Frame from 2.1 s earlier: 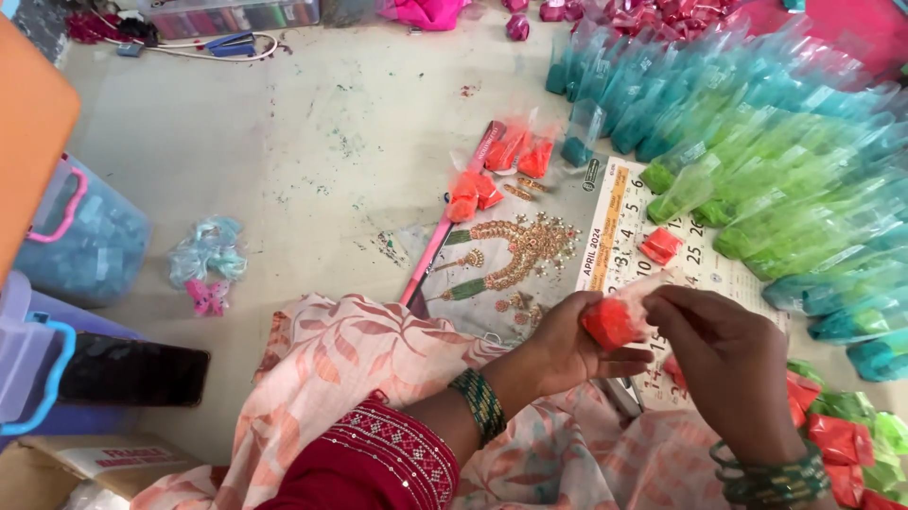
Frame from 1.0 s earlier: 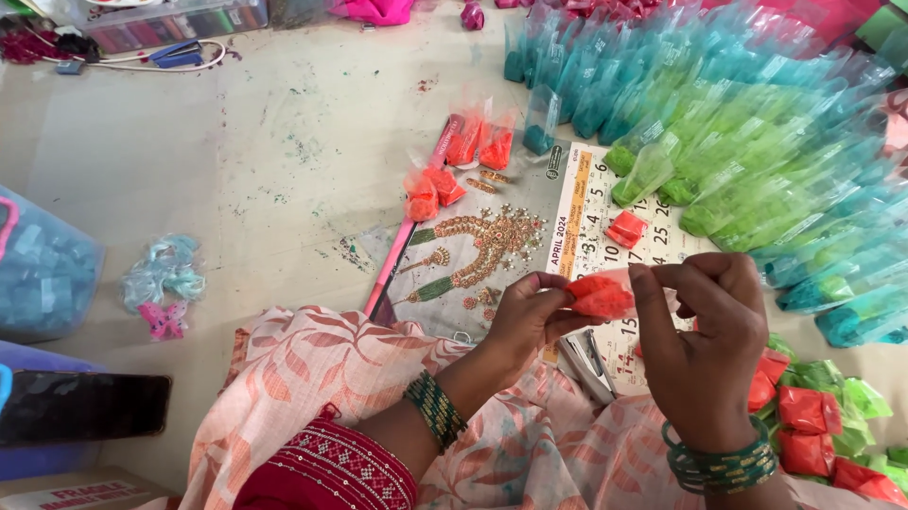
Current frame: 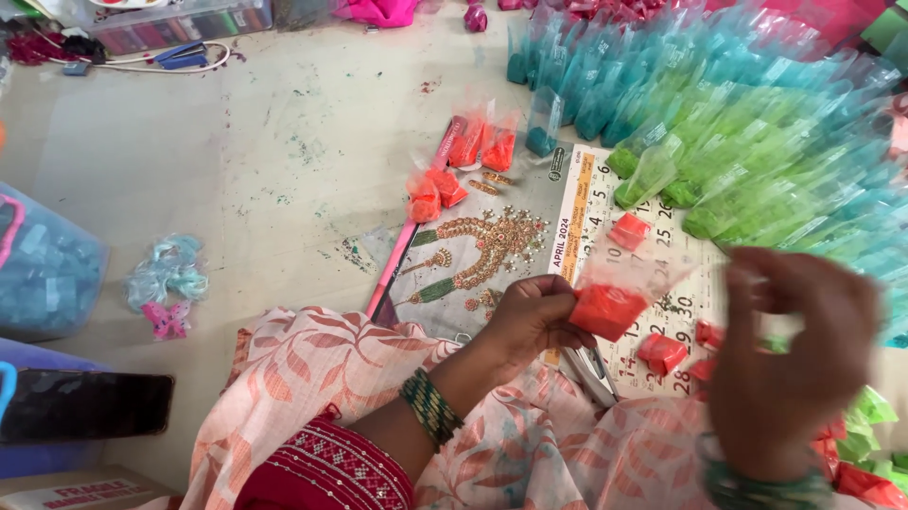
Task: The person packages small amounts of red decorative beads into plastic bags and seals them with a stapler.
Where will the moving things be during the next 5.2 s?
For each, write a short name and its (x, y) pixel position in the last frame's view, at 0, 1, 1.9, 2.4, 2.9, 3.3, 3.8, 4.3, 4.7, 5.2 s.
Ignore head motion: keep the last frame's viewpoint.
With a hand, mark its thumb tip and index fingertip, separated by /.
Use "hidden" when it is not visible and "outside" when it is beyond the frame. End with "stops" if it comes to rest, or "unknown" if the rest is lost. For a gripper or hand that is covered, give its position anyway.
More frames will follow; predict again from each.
clear plastic bag with red filling: (613, 303) (573, 285) (608, 272) (588, 281) (604, 275) (607, 290) (599, 308) (604, 313) (582, 322) (579, 327)
left hand: (573, 299)/(576, 302) (556, 273)/(566, 276) (565, 283)/(569, 278) (563, 282)/(564, 272) (573, 293)/(569, 273) (597, 308)/(583, 296) (588, 298)/(581, 284) (592, 306)/(588, 293) (590, 296)/(583, 287) (583, 292)/(576, 284)
right hand: (690, 276)/(714, 262) (572, 332)/(582, 302) (610, 312)/(609, 291) (592, 319)/(604, 297) (612, 310)/(613, 290) (616, 319)/(616, 297) (628, 307)/(632, 300) (631, 303)/(636, 295) (630, 309)/(633, 299) (643, 302)/(640, 280)

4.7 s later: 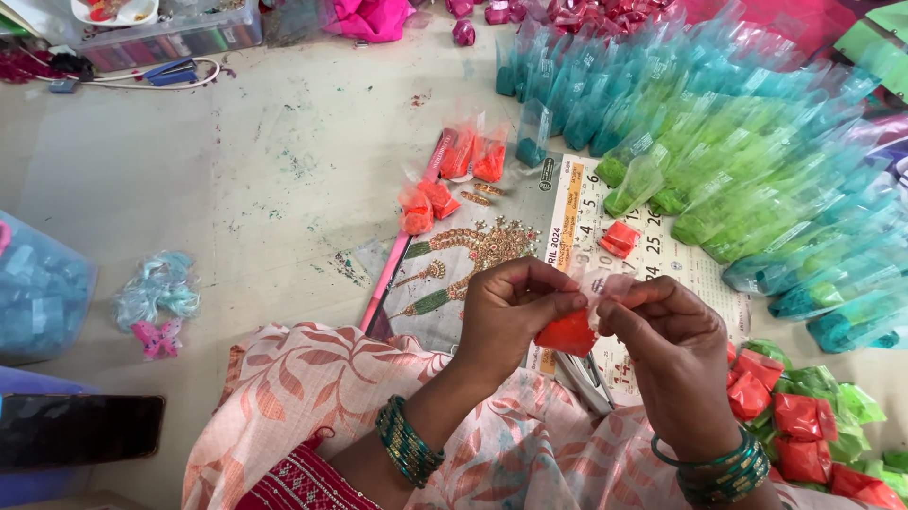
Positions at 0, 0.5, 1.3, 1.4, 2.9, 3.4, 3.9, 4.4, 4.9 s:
clear plastic bag with red filling: (569, 324) (566, 329) (554, 331) (557, 328) (576, 336) (566, 330) (567, 335) (586, 340) (564, 317)
left hand: (576, 298)/(570, 289) (569, 295)/(563, 287) (556, 290)/(549, 285) (555, 290)/(549, 285) (573, 308)/(566, 302) (545, 276)/(541, 271) (559, 289)/(555, 280) (570, 298)/(564, 294) (558, 284)/(550, 278)
right hand: (616, 311)/(619, 300) (628, 303)/(624, 282) (578, 320)/(594, 267) (583, 314)/(594, 270) (620, 305)/(617, 285) (596, 309)/(588, 286) (605, 298)/(601, 282) (626, 284)/(625, 277) (588, 323)/(590, 278)

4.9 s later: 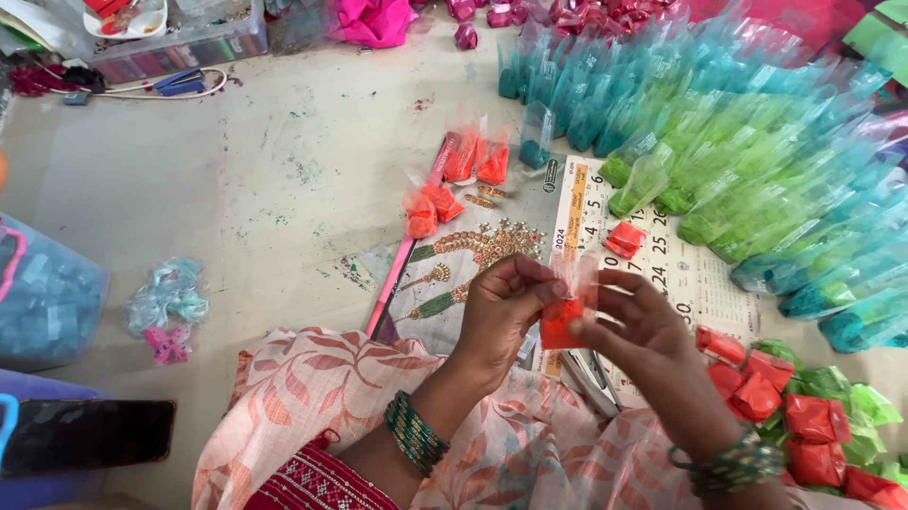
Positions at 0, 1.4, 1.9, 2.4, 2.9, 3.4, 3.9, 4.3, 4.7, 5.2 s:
clear plastic bag with red filling: (563, 317) (567, 325) (561, 342) (561, 344) (565, 335) (573, 329) (557, 336) (561, 337) (567, 345) (559, 329)
left hand: (557, 285)/(548, 279) (560, 291)/(564, 274) (562, 292)/(564, 278) (558, 285)/(567, 273) (548, 290)/(560, 293) (564, 294)/(567, 279) (562, 291)/(569, 270) (565, 291)/(573, 281) (557, 286)/(567, 277) (550, 286)/(563, 284)
right hand: (587, 323)/(589, 279) (591, 307)/(581, 294) (598, 297)/(593, 279) (600, 302)/(601, 293) (606, 304)/(588, 297) (605, 309)/(587, 300) (595, 304)/(582, 290) (593, 303)/(585, 285) (602, 304)/(591, 284) (593, 307)/(577, 290)

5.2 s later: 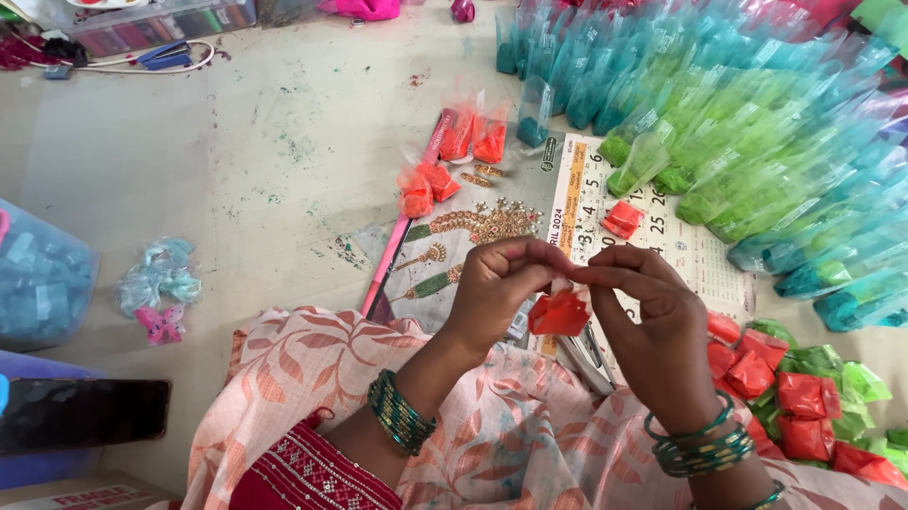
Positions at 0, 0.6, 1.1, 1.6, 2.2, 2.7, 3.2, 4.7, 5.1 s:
clear plastic bag with red filling: (559, 312) (552, 311) (552, 318) (555, 312) (565, 286) (576, 287) (582, 274) (565, 314) (565, 305)
left hand: (550, 268)/(563, 267) (559, 266)/(562, 241) (550, 269)/(563, 263) (557, 274)/(562, 259) (543, 266)/(548, 254) (533, 261)/(530, 245) (536, 262)/(534, 247) (561, 279)/(575, 286) (548, 266)/(560, 279)
right hand: (594, 289)/(578, 272) (592, 282)/(580, 268) (592, 290)/(578, 273) (590, 287)/(580, 269) (589, 278)/(588, 267) (595, 274)/(599, 272) (598, 267)/(604, 266) (597, 287)/(600, 276) (600, 309)/(579, 284)

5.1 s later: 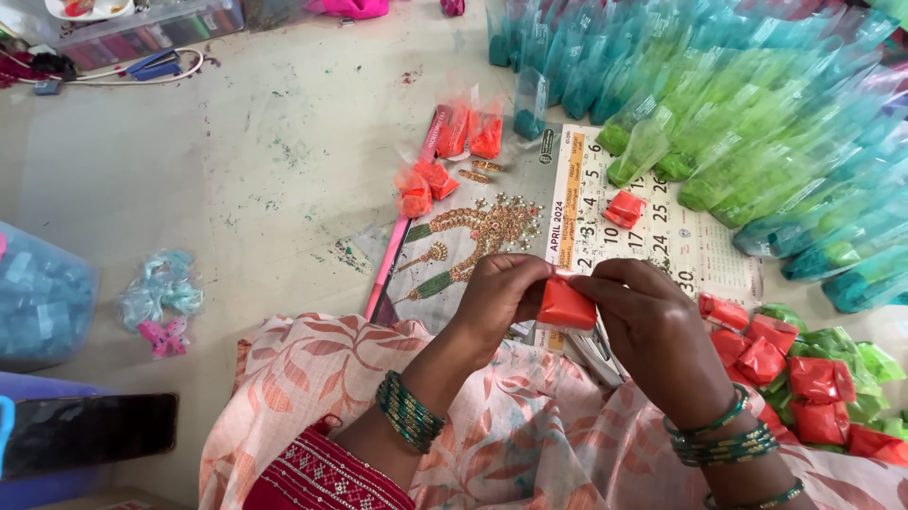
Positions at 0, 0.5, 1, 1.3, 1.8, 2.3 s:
clear plastic bag with red filling: (566, 303) (570, 306) (571, 302) (565, 308) (564, 302) (590, 285)
left hand: (548, 265)/(560, 278) (562, 272)/(573, 281) (565, 274)/(573, 278) (564, 275)/(570, 276) (559, 275)/(563, 271) (545, 265)/(548, 262)
right hand: (601, 306)/(579, 283) (600, 304)/(581, 277) (625, 280)/(611, 264) (598, 292)/(590, 280) (582, 284)/(586, 275) (600, 278)/(604, 270)

